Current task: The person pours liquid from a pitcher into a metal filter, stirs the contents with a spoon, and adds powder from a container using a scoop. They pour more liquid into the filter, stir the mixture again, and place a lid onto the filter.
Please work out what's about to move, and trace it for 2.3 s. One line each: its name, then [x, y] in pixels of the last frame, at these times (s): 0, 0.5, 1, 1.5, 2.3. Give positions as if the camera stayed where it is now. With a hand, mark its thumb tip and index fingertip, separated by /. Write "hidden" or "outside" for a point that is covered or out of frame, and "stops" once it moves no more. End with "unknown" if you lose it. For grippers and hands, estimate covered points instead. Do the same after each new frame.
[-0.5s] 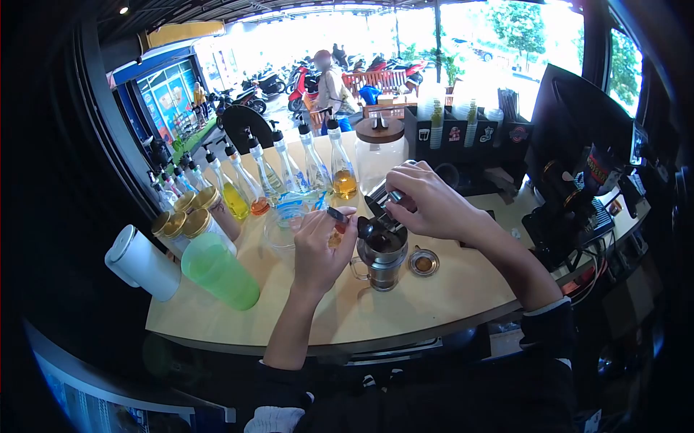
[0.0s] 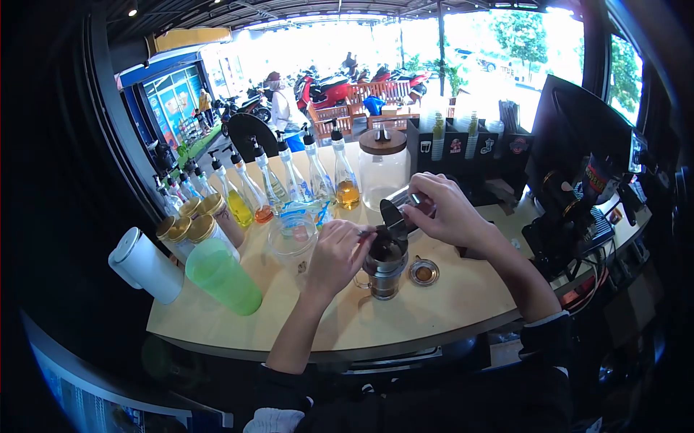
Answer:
small stainless steel pitcher: [402, 211] [421, 213] [428, 208] [432, 185] [258, 313]
metal spoon: [371, 233] [384, 261] [388, 270] stops
left hand: [370, 236]/[369, 227] [376, 256]/[384, 245] [381, 270]/[387, 253] [344, 277]/[347, 258] [239, 295]/[195, 280]
right hand: [411, 209]/[418, 196] [432, 199]/[442, 195] [440, 191]/[450, 193] [453, 163]/[462, 171] [271, 290]/[277, 292]

